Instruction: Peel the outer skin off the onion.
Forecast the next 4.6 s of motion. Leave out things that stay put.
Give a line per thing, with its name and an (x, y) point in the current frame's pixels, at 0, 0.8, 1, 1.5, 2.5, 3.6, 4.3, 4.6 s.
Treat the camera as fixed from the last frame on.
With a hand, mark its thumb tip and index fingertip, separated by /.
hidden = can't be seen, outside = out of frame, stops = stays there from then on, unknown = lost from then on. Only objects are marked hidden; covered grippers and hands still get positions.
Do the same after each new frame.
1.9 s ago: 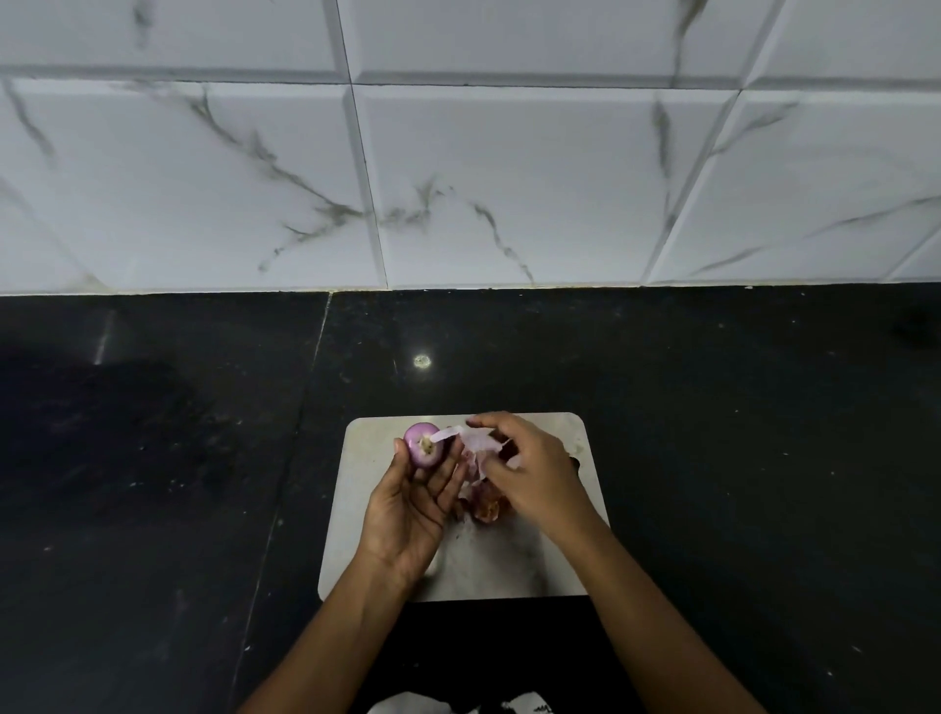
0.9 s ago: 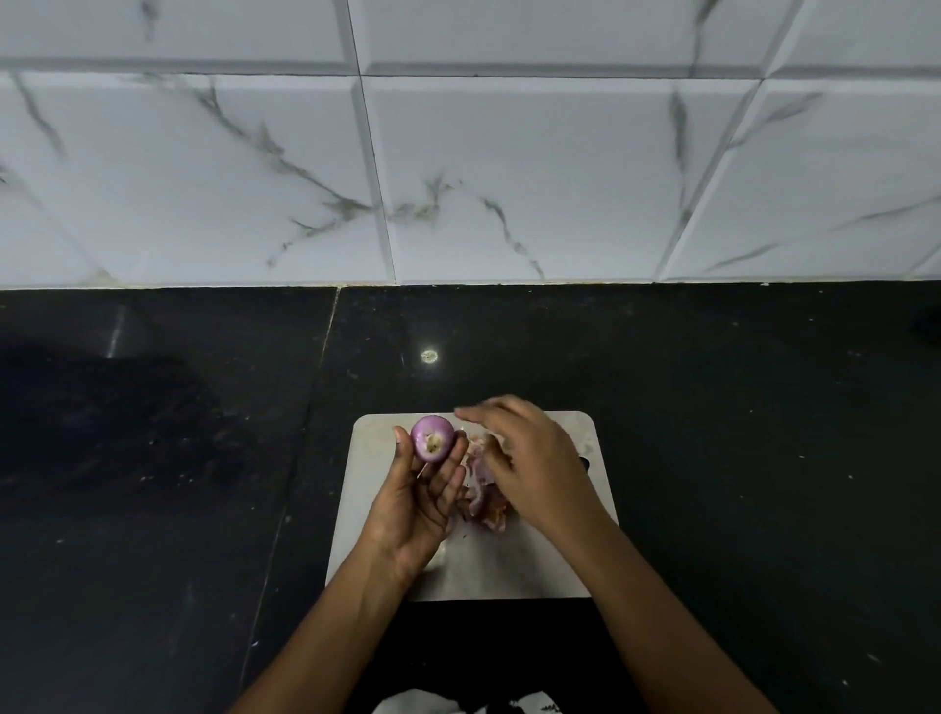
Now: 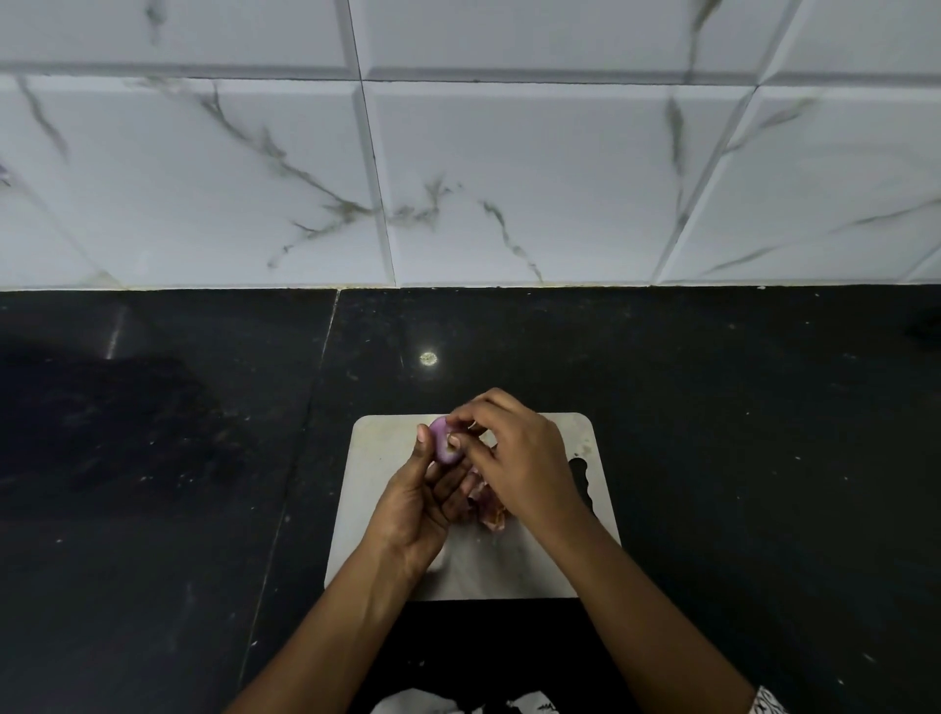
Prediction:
small purple onion: (447, 440) (452, 432) (455, 432) (455, 428) (463, 431) (467, 430) (456, 434) (455, 445)
left hand: (427, 427)/(469, 435) (429, 419)/(473, 429) (430, 421)/(476, 432) (432, 417)/(476, 428) (483, 454)/(460, 392) (488, 453)/(472, 402) (488, 456)/(464, 416) (479, 470)/(461, 425)
right hand: (451, 435)/(448, 420) (463, 428)/(453, 412) (468, 430)/(468, 422) (465, 418)/(464, 404) (490, 420)/(481, 381) (490, 428)/(499, 430) (502, 429)/(499, 426) (507, 428)/(488, 417)

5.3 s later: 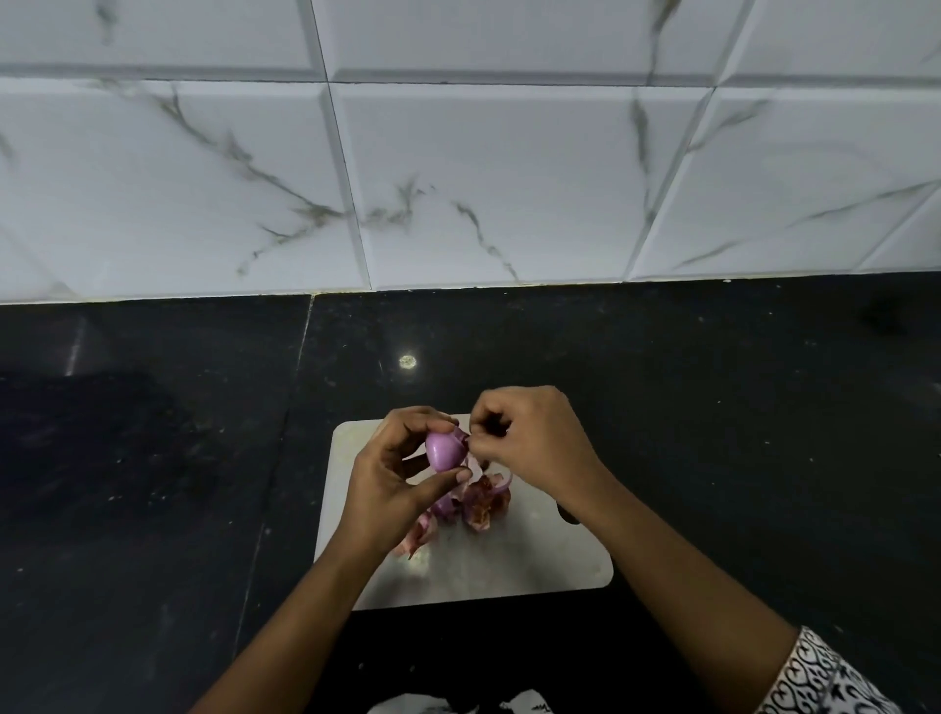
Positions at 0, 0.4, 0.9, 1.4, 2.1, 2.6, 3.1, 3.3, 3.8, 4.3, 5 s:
small purple onion: (445, 449) (447, 438) (450, 449) (460, 436) (459, 439) (453, 424) (433, 428) stops
left hand: (472, 474)/(454, 426) (473, 467)/(451, 416) (469, 466)/(466, 421) (446, 418)/(469, 410) (454, 430)/(469, 427) (468, 448)/(455, 409) (434, 431)/(440, 416) (419, 425)/(461, 441) (443, 439)/(446, 416) (446, 442)/(447, 416) (428, 403)/(464, 448)
right hand: (469, 432)/(471, 431) (471, 428)/(465, 418) (473, 433)/(474, 444) (486, 412)/(479, 433) (462, 418)/(453, 407) (471, 409)/(472, 404) (484, 434)/(484, 435) (483, 437)/(475, 435) (453, 414)/(452, 409) stops

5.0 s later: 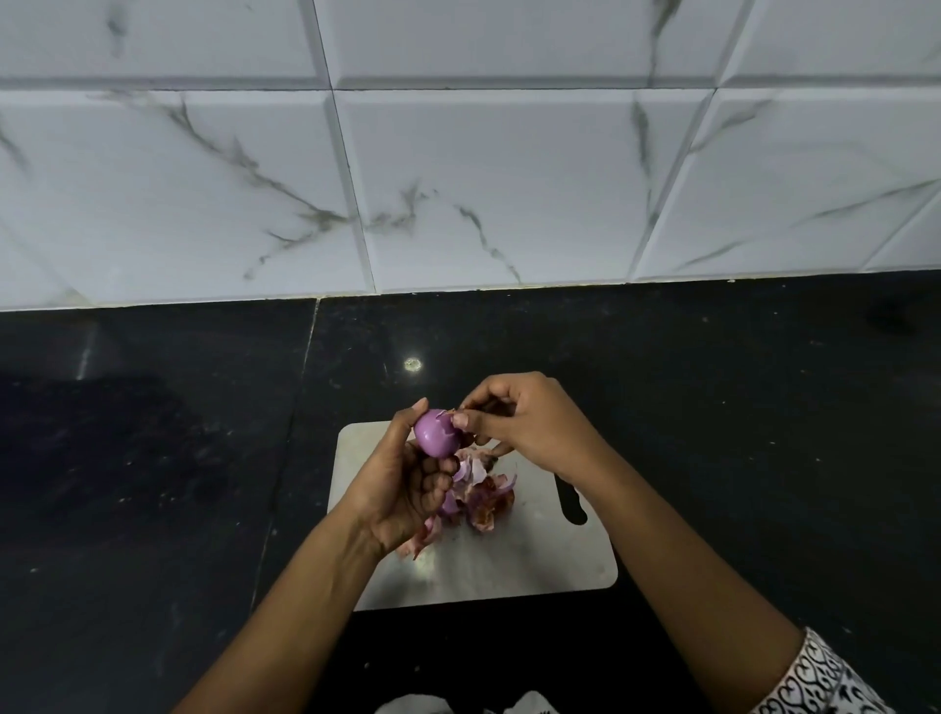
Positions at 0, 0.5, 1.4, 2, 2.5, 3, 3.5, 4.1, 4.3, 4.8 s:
small purple onion: (437, 433) (451, 427) (452, 465) (442, 462) (450, 467) (447, 468) (438, 445) (430, 440) (432, 443) (449, 454)
left hand: (432, 404)/(468, 448) (464, 423)/(464, 407) (464, 442)/(466, 476) (451, 436)/(460, 472) (454, 447)/(465, 468) (462, 482)/(460, 442) (458, 453)/(452, 419) (416, 412)/(450, 439) (407, 404)/(465, 446) (441, 414)/(474, 463)
right hand: (455, 415)/(456, 413) (476, 415)/(473, 423) (471, 435)/(475, 458) (464, 430)/(462, 439) (468, 449)/(477, 463) (471, 457)/(481, 469) (466, 444)/(482, 464) (493, 474)/(501, 484) (482, 463)/(475, 459) (461, 426)/(456, 423)

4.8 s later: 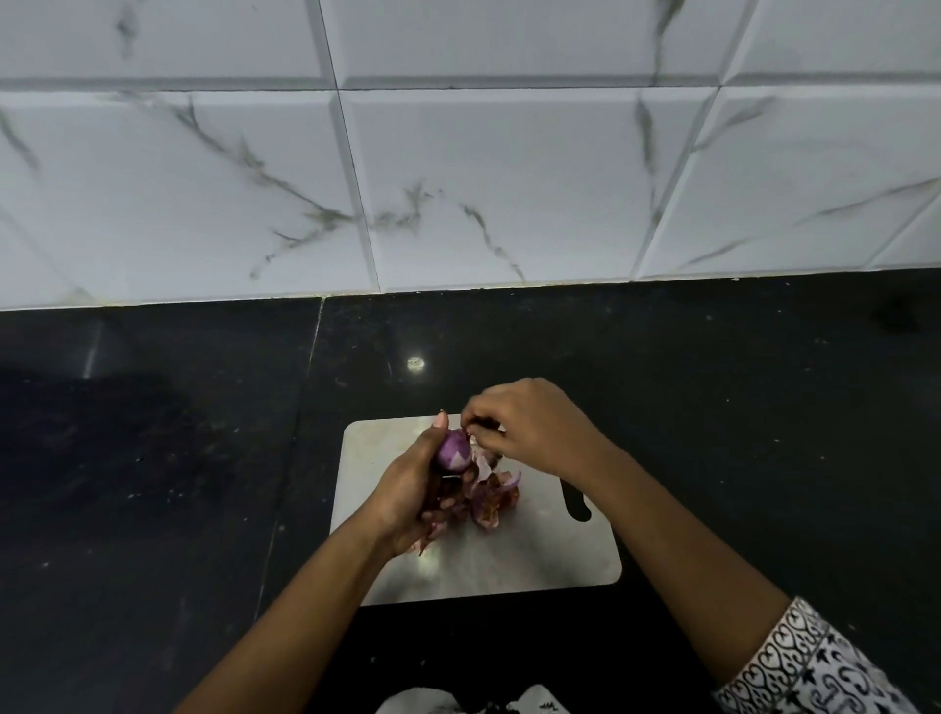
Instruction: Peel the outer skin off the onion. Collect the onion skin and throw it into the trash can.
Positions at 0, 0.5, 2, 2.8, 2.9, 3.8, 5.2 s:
small purple onion: (454, 450) (440, 433) (444, 455) (428, 445) (420, 442) (472, 455) (648, 459)
left hand: (446, 411)/(479, 459) (453, 427)/(455, 421) (429, 429)/(465, 441) (423, 435)/(438, 434) (430, 442)/(421, 428) (494, 475)/(467, 401) (367, 452)/(392, 443)
right hand: (466, 422)/(461, 420) (462, 418)/(461, 418) (454, 452)/(446, 435) (481, 455)/(485, 483) (487, 433)/(495, 474) (485, 440)/(465, 456) (496, 501)/(448, 444)

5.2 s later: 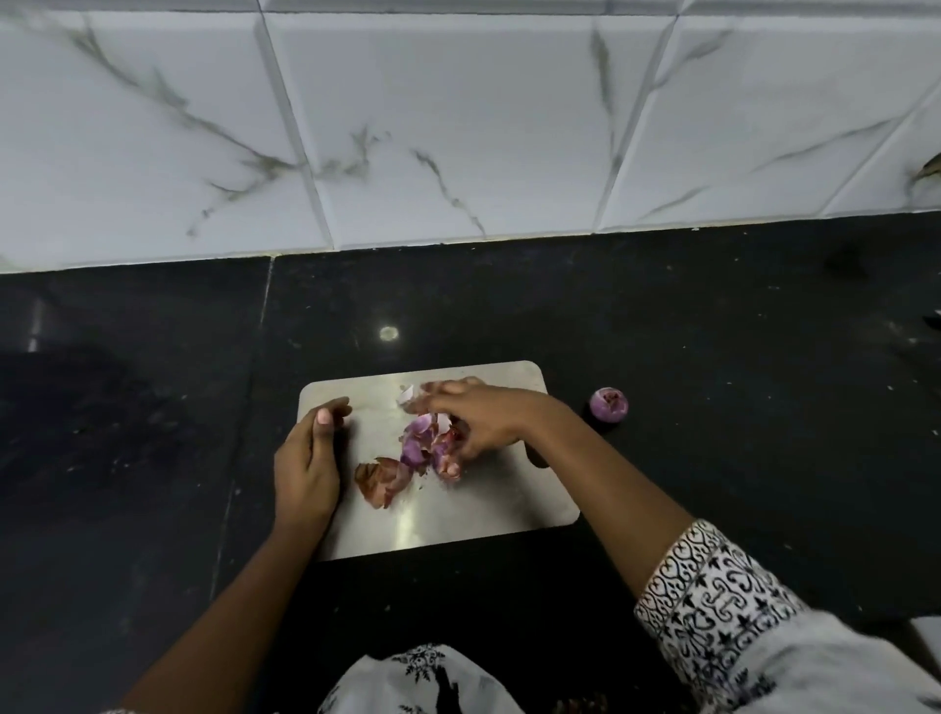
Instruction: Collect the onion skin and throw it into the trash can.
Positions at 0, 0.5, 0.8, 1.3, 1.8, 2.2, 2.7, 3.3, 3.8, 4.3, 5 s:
bunch of onion skins: (431, 446) (447, 429) (390, 383) (333, 404) (286, 420) (344, 436) (321, 435) (324, 437) (364, 421) (351, 443) (297, 450)
left hand: (321, 409)/(349, 400) (322, 402)/(344, 393) (361, 335)/(410, 329) (375, 387)/(400, 368) (287, 393)/(280, 399) (340, 399)/(351, 396) (299, 396)/(312, 414) (310, 403)/(317, 417) (343, 388)/(376, 400) (322, 399)/(335, 422) (286, 407)/(288, 429)
right hand: (457, 453)/(407, 399) (462, 412)/(448, 397) (369, 380)/(359, 349) (359, 412)/(354, 405) (386, 482)/(362, 432) (366, 415)/(359, 393) (419, 404)/(387, 385) (444, 470)/(427, 455) (376, 410)/(373, 393) (362, 462)/(341, 447) (366, 515)/(358, 504)

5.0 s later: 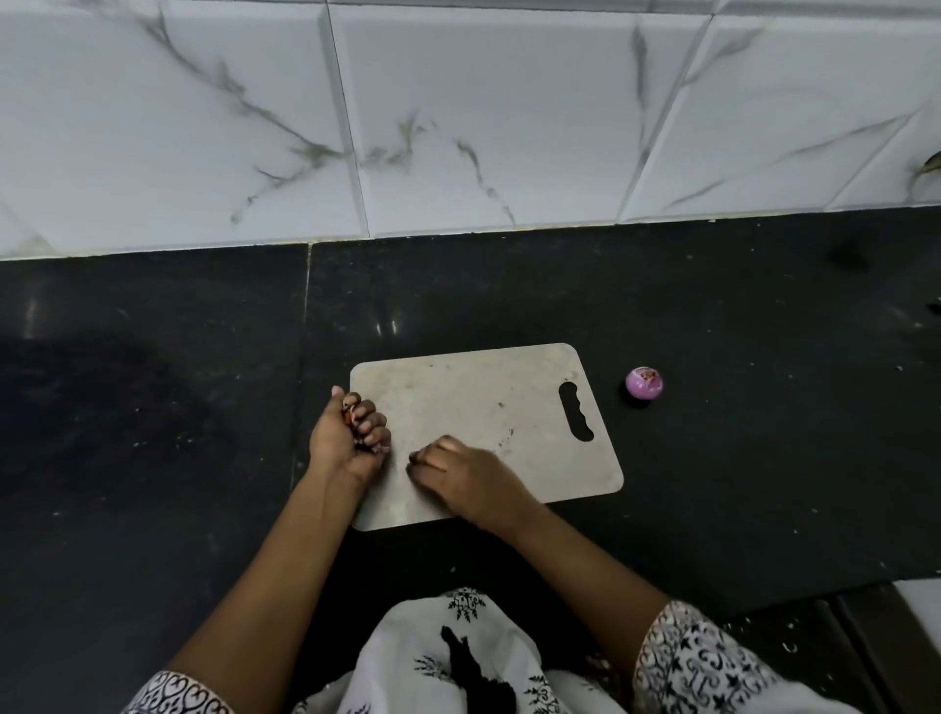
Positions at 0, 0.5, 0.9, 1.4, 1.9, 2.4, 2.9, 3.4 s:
bunch of onion skins: (357, 424) (362, 426) (367, 424) (429, 401) (414, 404) (364, 432) (387, 441) (629, 497)
left hand: (343, 384)/(351, 403) (345, 386)/(356, 405) (346, 385)/(362, 406) (412, 375)/(436, 381) (398, 384)/(420, 389) (351, 401)/(355, 419) (369, 404)/(377, 419) (628, 462)/(642, 433)
right hand: (426, 485)/(415, 475) (514, 440)/(504, 425) (438, 497)/(432, 490) (432, 395)/(415, 387) (413, 436)/(384, 390) (432, 519)/(427, 482) (499, 431)/(496, 428) (646, 487)/(651, 468)

